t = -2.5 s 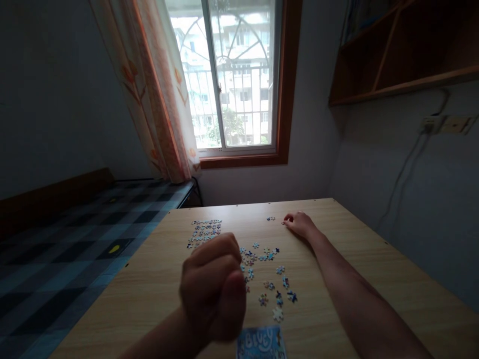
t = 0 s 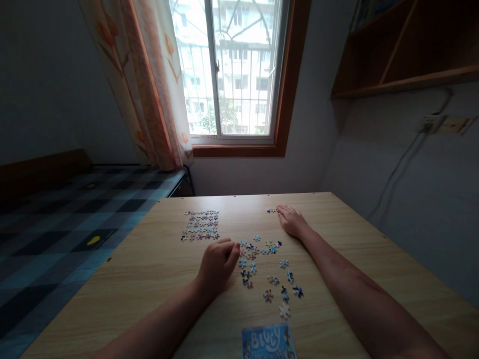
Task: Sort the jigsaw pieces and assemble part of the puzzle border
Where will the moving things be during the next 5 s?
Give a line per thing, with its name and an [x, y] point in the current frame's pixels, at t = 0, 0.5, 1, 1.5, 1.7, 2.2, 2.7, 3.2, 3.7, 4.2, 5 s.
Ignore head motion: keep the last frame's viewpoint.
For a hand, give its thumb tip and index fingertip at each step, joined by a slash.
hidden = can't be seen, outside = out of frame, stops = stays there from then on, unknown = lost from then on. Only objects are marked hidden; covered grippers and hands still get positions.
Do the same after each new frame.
pale blue jigsaw piece: [257, 238] [257, 239] [287, 215] [287, 211] [285, 211] stops
cream patterned jigsaw piece: [269, 243] [269, 243] [269, 243] [269, 243] [269, 243] [269, 243] [269, 243] [269, 243] [269, 242] [291, 215] [291, 214]
right hand: [279, 214]/[275, 207] [260, 239]/[256, 239] [290, 216]/[285, 215] [288, 212]/[287, 212] [287, 211]/[286, 212] [289, 212]/[284, 209] [286, 213]/[280, 210] [284, 215]/[277, 206] [270, 240]/[276, 235] [291, 217]/[290, 217] [293, 216]/[289, 216]

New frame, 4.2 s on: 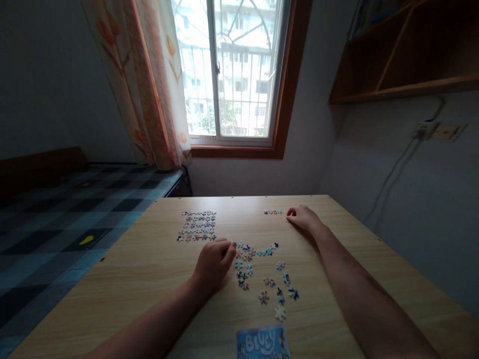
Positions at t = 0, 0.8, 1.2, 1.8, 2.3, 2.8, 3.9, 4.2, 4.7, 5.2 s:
navy and white jigsaw piece: [275, 244] [275, 244] [275, 244] [275, 244] [275, 244] [275, 247] [271, 222] [270, 221] stops
right hand: [288, 219]/[287, 219] [290, 218]/[287, 218] [288, 214]/[285, 214] [287, 213]/[283, 213] [287, 214]/[283, 211] [279, 245]/[274, 246] [275, 223]/[271, 225] [276, 225]/[269, 225] [275, 223]/[269, 220] [274, 222]/[268, 220]

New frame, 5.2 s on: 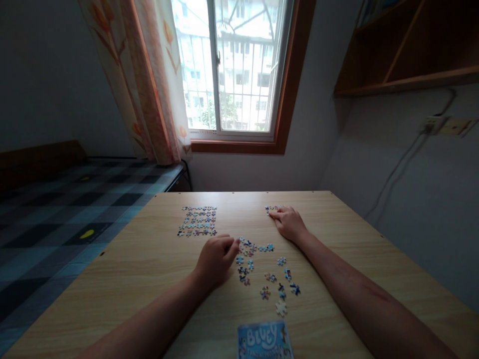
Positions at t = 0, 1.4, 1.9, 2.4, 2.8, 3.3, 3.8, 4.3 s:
bright blue jigsaw piece: [269, 247] [274, 214] stops
blue speckled jigsaw piece: [262, 248] [262, 248] [262, 248] [262, 248] [263, 248] [284, 218] [281, 214] [279, 213]
right hand: [275, 218]/[269, 215] [279, 216]/[275, 217] [277, 215]/[274, 215] [274, 218]/[270, 218] [266, 250]/[264, 248] [287, 218]/[283, 219] [282, 215]/[281, 218] [282, 215]/[279, 215]

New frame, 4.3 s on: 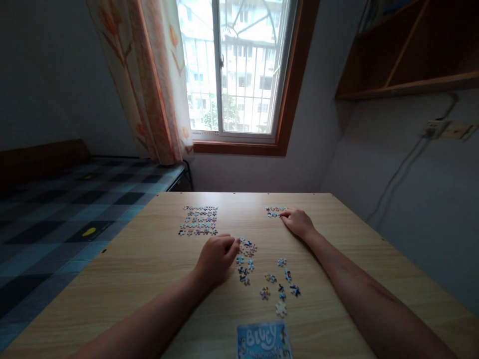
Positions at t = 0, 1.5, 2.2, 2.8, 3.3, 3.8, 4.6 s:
orange and blue jigsaw piece: [254, 249] [259, 245] [287, 216] [285, 215] [285, 214] hidden hidden
light blue and white jigsaw piece: [242, 241] [242, 241] [242, 241] [242, 241] [242, 241] [242, 241] [273, 229]
left hand: [238, 241]/[228, 257] [236, 240]/[228, 257] [236, 239]/[230, 256] [236, 240]/[228, 257] [237, 240]/[229, 257] [233, 241]/[234, 248] [231, 245]/[236, 245]
right hand: [283, 217]/[280, 217] [266, 245]/[260, 247] [290, 217]/[286, 218] [287, 216]/[284, 217] [287, 215]/[284, 216] [283, 213]/[278, 213] [276, 228]/[273, 232]

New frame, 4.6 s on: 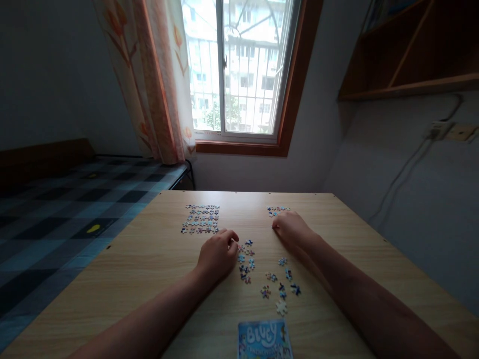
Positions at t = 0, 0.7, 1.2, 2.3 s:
light blue and white jigsaw piece: [274, 228] [294, 215] stops
right hand: [277, 228]/[274, 232] [296, 216]/[294, 216] [294, 215]/[291, 214] [254, 245]/[251, 247]

